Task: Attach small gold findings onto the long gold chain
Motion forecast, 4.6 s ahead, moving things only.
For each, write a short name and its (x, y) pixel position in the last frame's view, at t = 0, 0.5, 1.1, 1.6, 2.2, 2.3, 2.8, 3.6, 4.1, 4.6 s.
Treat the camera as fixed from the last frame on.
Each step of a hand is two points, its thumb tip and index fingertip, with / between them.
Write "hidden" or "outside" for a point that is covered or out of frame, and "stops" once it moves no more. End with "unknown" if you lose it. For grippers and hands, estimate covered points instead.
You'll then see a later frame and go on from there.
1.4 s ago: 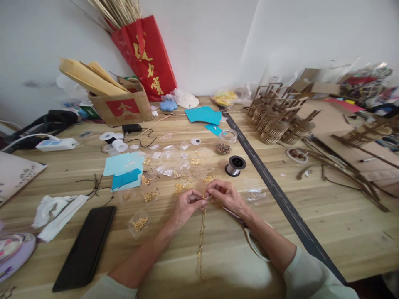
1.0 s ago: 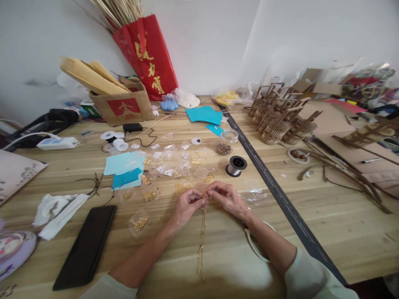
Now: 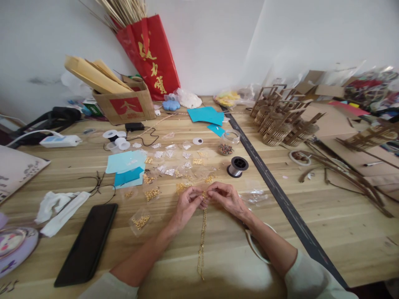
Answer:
left hand: (208, 196)/(203, 194) (210, 198)/(202, 196) (208, 195)/(208, 200) (209, 196)/(206, 200) (210, 198)/(209, 201) (211, 199)/(209, 201) (212, 201)/(209, 203) (211, 197)/(207, 200) (209, 199)/(208, 195) (211, 202)/(204, 198)

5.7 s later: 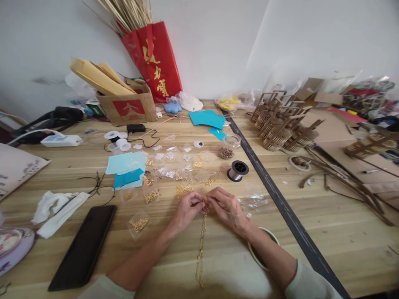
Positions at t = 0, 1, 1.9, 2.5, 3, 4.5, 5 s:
right hand: (209, 200)/(205, 202) (209, 197)/(205, 198) (206, 198)/(203, 201) (207, 197)/(205, 200) (208, 198)/(205, 200) (217, 192)/(220, 201) (215, 189)/(219, 193)

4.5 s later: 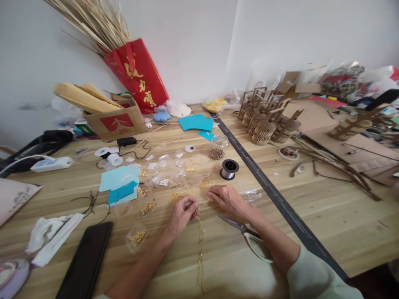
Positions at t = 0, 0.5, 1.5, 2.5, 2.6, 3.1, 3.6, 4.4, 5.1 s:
long gold chain: (201, 241) (200, 242) (201, 243) (200, 243) (200, 242) (199, 243) (196, 242) (189, 241) (185, 240)
left hand: (201, 202)/(196, 206) (204, 204)/(199, 208) (205, 205)/(201, 208) (203, 203)/(201, 208) (202, 203)/(201, 207) (206, 212)/(201, 209) (208, 220)/(205, 223) (185, 255)/(185, 249) (164, 272)/(174, 260)
right hand: (209, 193)/(213, 202) (208, 191)/(212, 194) (202, 203)/(200, 202) (205, 193)/(206, 196) (205, 192)/(207, 196) (207, 190)/(208, 194) (208, 188)/(210, 191) (206, 194)/(207, 197) (202, 202)/(205, 205)

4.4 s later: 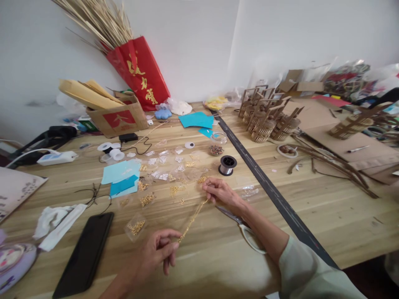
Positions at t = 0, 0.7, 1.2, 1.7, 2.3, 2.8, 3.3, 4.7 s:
long gold chain: (186, 231) (183, 231) (181, 235) stops
left hand: (182, 243)/(182, 239) (162, 259)/(171, 249) (171, 249)/(170, 260) (200, 201)/(197, 199) (203, 203)/(200, 206) (203, 201)/(199, 206) (201, 200)/(198, 204) (197, 193)/(195, 200)
right hand: (203, 188)/(204, 191) (199, 195)/(202, 198) (199, 194)/(202, 198) (199, 194)/(201, 198) (199, 196)/(200, 199) (202, 187)/(202, 191) (205, 183)/(205, 186) (204, 183)/(198, 185)

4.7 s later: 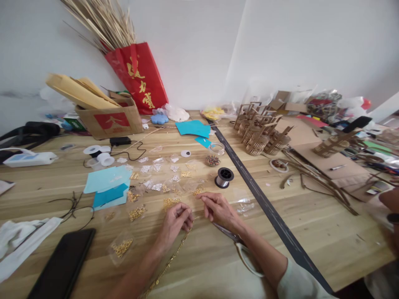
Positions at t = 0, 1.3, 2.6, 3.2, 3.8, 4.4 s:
right hand: (202, 197)/(195, 198) (210, 196)/(208, 200) (222, 206)/(221, 205) (220, 206)/(219, 207) (193, 216)/(190, 214) (195, 216)/(190, 205)

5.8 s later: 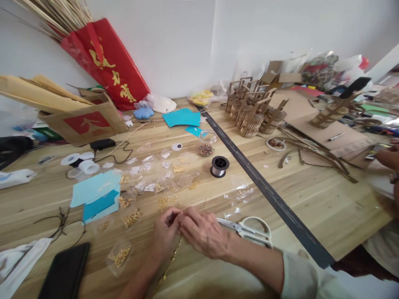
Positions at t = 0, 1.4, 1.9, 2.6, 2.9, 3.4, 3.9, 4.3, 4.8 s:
long gold chain: (173, 257) (171, 260) (171, 259) (172, 258) (171, 259) (172, 268) (175, 254) (175, 256) (181, 248)
left hand: (186, 214)/(184, 220) (186, 213)/(184, 222) (186, 214)/(185, 220) (185, 212)/(185, 222) (184, 214)/(185, 221) (182, 236)/(184, 238) (167, 276)/(169, 272) (163, 283)/(170, 282) (178, 293)/(185, 285)
right hand: (183, 228)/(181, 226) (175, 255)/(182, 250) (180, 238)/(180, 236) (188, 215)/(187, 219) (188, 215)/(186, 219) (192, 212)/(190, 216) (194, 214)/(194, 218) (194, 215)/(196, 220) (192, 209)/(194, 214)

